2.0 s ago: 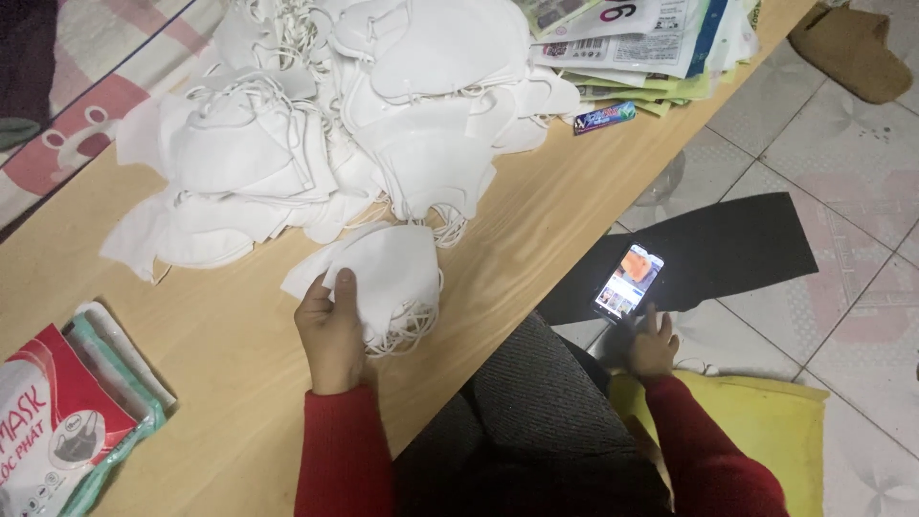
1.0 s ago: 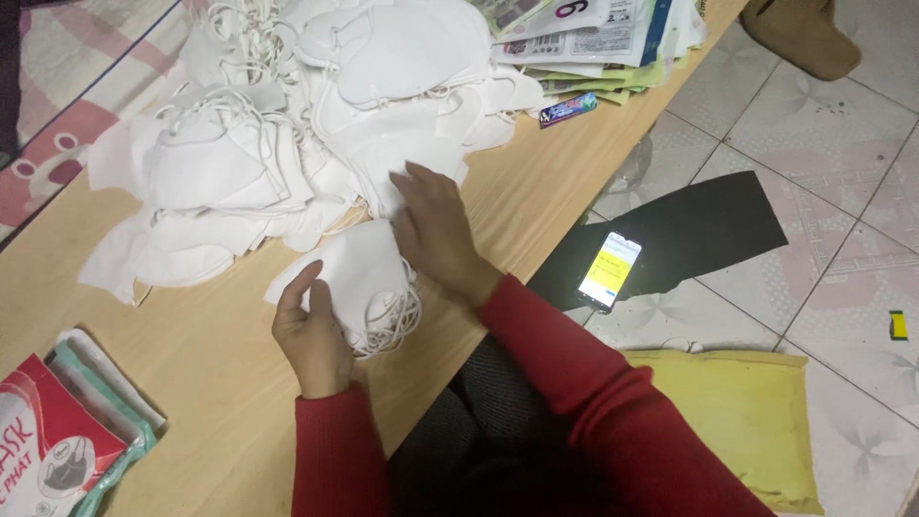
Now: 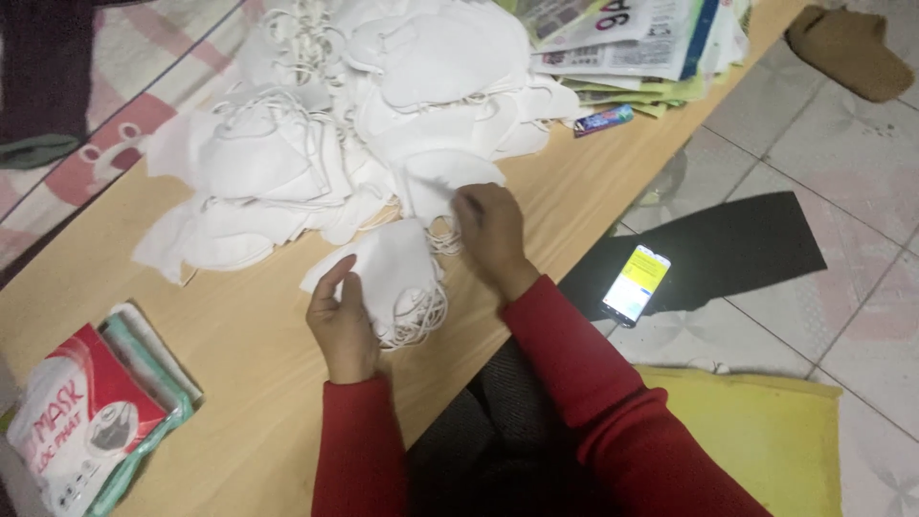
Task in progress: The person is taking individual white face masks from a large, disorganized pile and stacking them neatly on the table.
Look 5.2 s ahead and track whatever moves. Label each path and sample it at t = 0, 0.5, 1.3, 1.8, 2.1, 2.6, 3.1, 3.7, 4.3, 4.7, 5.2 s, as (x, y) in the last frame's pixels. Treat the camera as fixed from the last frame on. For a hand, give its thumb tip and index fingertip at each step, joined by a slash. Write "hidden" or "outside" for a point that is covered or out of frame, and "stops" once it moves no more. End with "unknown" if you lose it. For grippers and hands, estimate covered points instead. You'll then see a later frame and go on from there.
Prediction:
stack of white face masks: (382, 276) (378, 277) (384, 280) (378, 279) (388, 277) (386, 277) (387, 278) (388, 279) (346, 280) (366, 270) (351, 268)
white face mask: (445, 182) (399, 267) (390, 270) hidden hidden hidden hidden hidden hidden hidden hidden
white face mask: hidden (448, 183) (442, 172) (384, 258) (390, 261) (387, 261) hidden hidden hidden hidden hidden
white face mask: hidden hidden hidden (447, 181) (447, 181) (437, 182) (407, 253) (393, 253) (309, 267) hidden hidden
white face mask: hidden hidden hidden hidden hidden hidden (442, 182) (442, 182) (441, 164) (365, 243) (351, 258)
left hand: (356, 279)/(349, 260) (354, 276)/(363, 262) (347, 273)/(353, 273) (343, 274)/(354, 271) (349, 270)/(359, 273) (356, 275)/(345, 268) (303, 281)/(358, 255) (341, 270)/(339, 272) (277, 311)/(292, 315) (332, 278)/(326, 271) (317, 276)/(313, 260)
right hand: (457, 202)/(457, 196) (396, 319)/(399, 303) (459, 191)/(466, 186) (407, 284)/(407, 268) (446, 204)/(442, 177) (455, 188)/(455, 183) (420, 269)/(418, 262) (439, 212)/(442, 179) (462, 184)/(465, 172) (409, 261)/(402, 247) (398, 285)/(413, 231)

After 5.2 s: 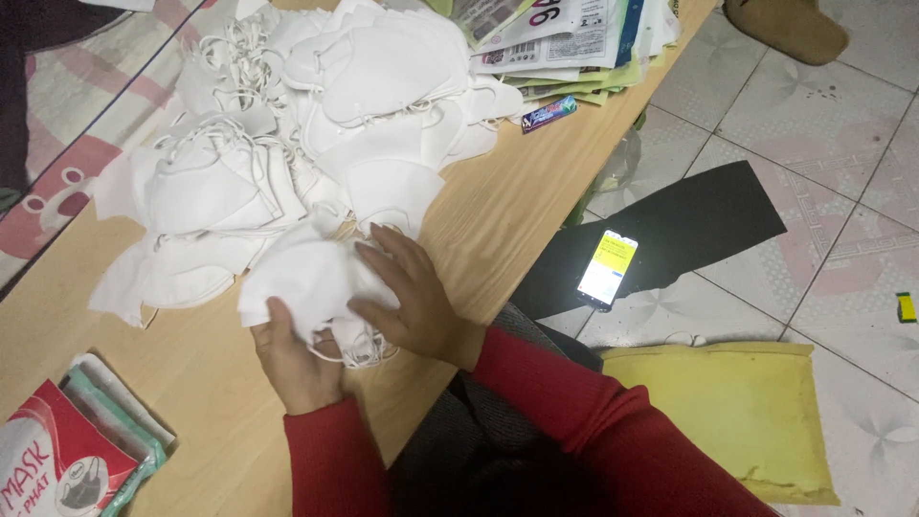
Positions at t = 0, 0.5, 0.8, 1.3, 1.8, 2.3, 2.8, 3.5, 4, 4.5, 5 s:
stack of white face masks: (306, 290) (264, 308) (283, 284) (301, 288) (325, 281) (306, 288) (283, 295) (294, 290) (248, 305) (301, 280) (295, 289)
white face mask: (299, 281) (259, 305) (282, 282) (296, 285) hidden hidden hidden hidden hidden hidden hidden
white face mask: hidden (330, 280) (352, 241) (373, 247) (331, 273) (301, 284) (277, 293) hidden hidden hidden hidden
white face mask: hidden hidden hidden hidden hidden (373, 249) (400, 217) (296, 281) (245, 299) hidden hidden
white face mask: hidden hidden hidden hidden hidden hidden hidden hidden (352, 245) (303, 270) (290, 282)
left hand: (269, 303)/(264, 286) (253, 327)/(247, 313) (259, 304)/(267, 278) (288, 304)/(267, 285) (289, 300)/(295, 284) (291, 308)/(202, 313) (255, 305)/(249, 298) (261, 306)/(254, 299) (204, 327)/(205, 321) (252, 299)/(268, 287) (263, 290)/(258, 280)
right hand: (351, 303)/(357, 247) (349, 336)/(330, 289) (363, 295)/(359, 241) (393, 239)/(399, 230) (369, 271)/(370, 263) (382, 268)/(382, 235) (422, 218)/(418, 206) (374, 258)/(371, 244) (392, 234)/(394, 231) (343, 276)/(343, 280) (388, 284)/(384, 272)

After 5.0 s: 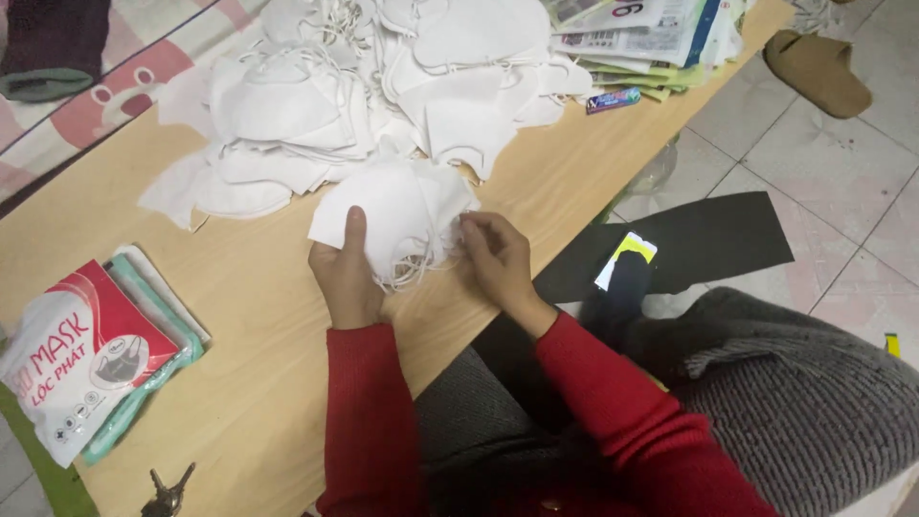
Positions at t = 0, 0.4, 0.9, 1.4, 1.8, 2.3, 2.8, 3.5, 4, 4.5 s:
stack of white face masks: (376, 217) (364, 222) (360, 218) (362, 217) (363, 217) (338, 214) (338, 228) (387, 235) stops
white face mask: (373, 210) (360, 218) (356, 214) (358, 212) (357, 213) (330, 211) (330, 223) (380, 230) stops
left hand: (354, 209)/(342, 203) (337, 213)/(331, 206) (336, 213)/(328, 206) (335, 213)/(329, 207) (332, 212)/(327, 206) (310, 231)/(311, 208) (326, 234)/(239, 230) (375, 226)/(345, 228) (371, 230)/(352, 227) (368, 229)/(353, 225)
right hand: (462, 228)/(459, 219) (468, 215)/(467, 204) (467, 215)/(465, 204) (468, 209)/(463, 203) (469, 211)/(463, 205) (458, 215)/(461, 201) (466, 215)/(482, 184) (527, 263)/(525, 235) (622, 346)/(618, 325) (628, 349)/(626, 316)

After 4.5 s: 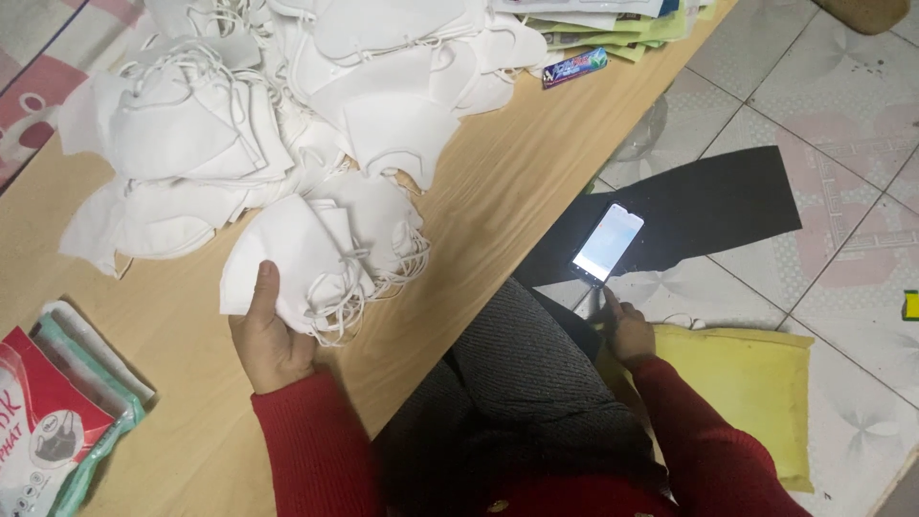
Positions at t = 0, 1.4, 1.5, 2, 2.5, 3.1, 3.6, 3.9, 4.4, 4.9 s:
left hand: (263, 265)/(254, 257) (264, 269)/(254, 256) (264, 268)/(253, 256) (262, 267)/(254, 256) (264, 268)/(255, 256) (263, 266)/(254, 253) (263, 269)/(257, 256) (262, 266)/(254, 254) (259, 265)/(252, 252) (287, 269)/(175, 270)
right hand: (609, 331)/(607, 296) (615, 309)/(617, 296) (612, 308)/(610, 274) (617, 302)/(618, 294) (611, 296)/(612, 281) (622, 298)/(620, 282) (615, 301)/(619, 272) (616, 314)/(605, 270) (608, 314)/(601, 270) (609, 226)/(609, 203)

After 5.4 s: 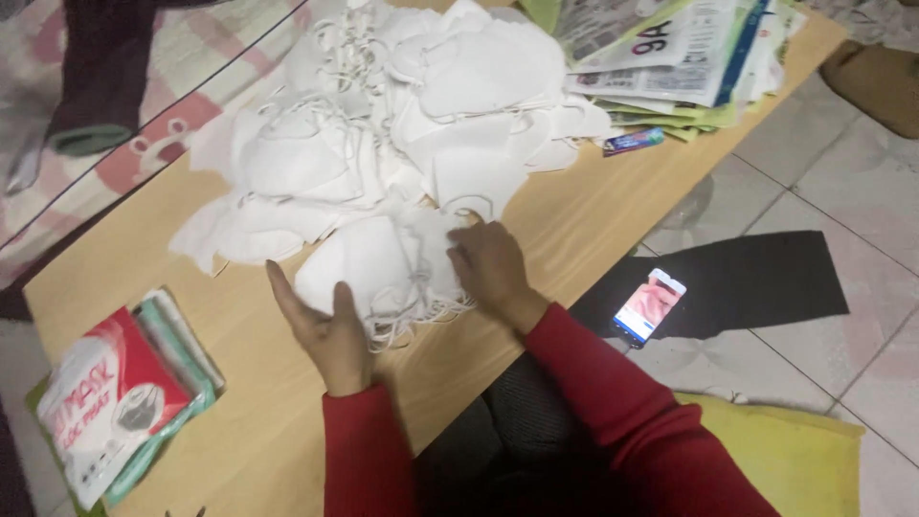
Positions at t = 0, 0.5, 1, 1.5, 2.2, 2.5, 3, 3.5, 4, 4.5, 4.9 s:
stack of white face masks: (362, 273) (342, 268) (337, 268) (381, 271) (332, 269) (367, 264) (342, 266) (340, 273) (390, 274) (409, 284) (408, 275)
white face mask: (355, 267) (335, 262) (330, 263) hidden hidden hidden hidden hidden hidden hidden hidden
white face mask: (435, 247) (447, 245) (431, 246) (388, 265) (330, 266) hidden hidden hidden hidden hidden hidden
white face mask: hidden hidden hidden hidden (443, 243) (428, 258) (336, 264) (335, 270) hidden hidden hidden
white face mask: hidden hidden hidden hidden hidden hidden (423, 246) (440, 234) (389, 261) (407, 271) hidden
white face mask: (477, 177) (477, 177) (477, 177) (477, 177) (477, 177) (477, 177) (477, 177) (477, 177) (477, 177) (477, 180) (460, 198)
left hand: (342, 285)/(260, 266) (327, 277)/(316, 265) (316, 276)/(307, 267) (364, 278)/(359, 268) (318, 282)/(305, 271) (360, 300)/(358, 260) (304, 287)/(309, 279) (318, 285)/(309, 268) (390, 285)/(379, 271) (364, 282)/(332, 254) (379, 276)/(380, 261)
right hand: (453, 254)/(451, 234) (486, 235)/(483, 216) (455, 248)/(450, 248) (410, 280)/(404, 275) (457, 245)/(451, 246) (432, 267)/(428, 267) (437, 272)/(436, 250) (463, 241)/(465, 240) (423, 272)/(422, 269) (493, 208)/(491, 193) (499, 205)/(497, 199)

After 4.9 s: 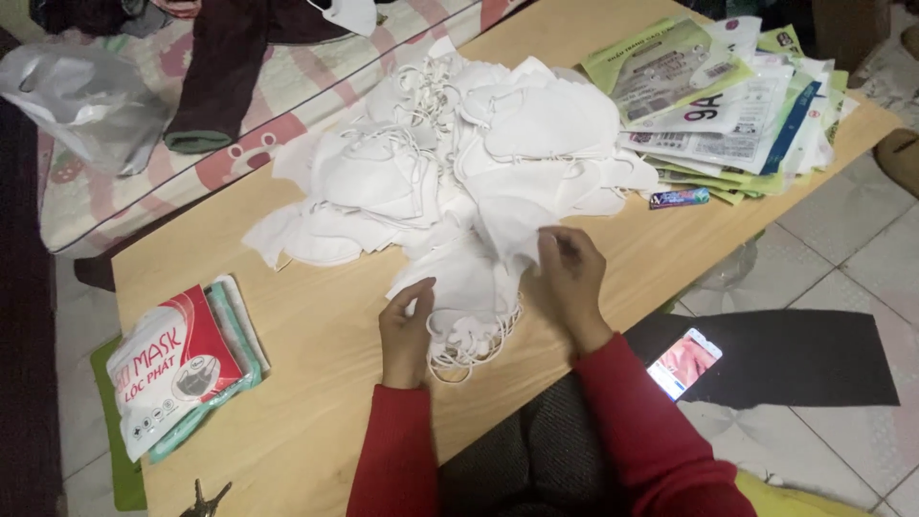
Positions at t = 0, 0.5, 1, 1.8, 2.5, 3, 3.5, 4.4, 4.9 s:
stack of white face masks: (454, 293) (460, 300) (451, 291) (430, 306) (438, 304) (440, 302) (435, 298) (439, 299) (451, 299)
white face mask: (510, 230) (498, 291) (463, 277) (430, 301) hidden hidden hidden hidden hidden
white face mask: hidden hidden hidden (490, 267) (453, 287) (440, 294) (433, 289) hidden hidden
white face mask: hidden hidden hidden hidden (524, 252) (524, 252) (516, 260) (455, 286) (471, 282)
left hand: (428, 290)/(430, 277) (391, 275)/(424, 279) (428, 291)/(428, 286) (389, 294)/(393, 287) (367, 285)/(409, 274) (418, 289)/(413, 283) (397, 283)/(403, 274) (416, 295)/(377, 268) (427, 298)/(422, 275)
right hand: (544, 240)/(543, 234) (548, 306)/(538, 299) (479, 312)/(480, 293) (500, 276)/(498, 270) (471, 299)/(472, 284) (491, 284)/(500, 258) (517, 258)/(514, 256) (499, 275)/(506, 248) (536, 244)/(536, 238)

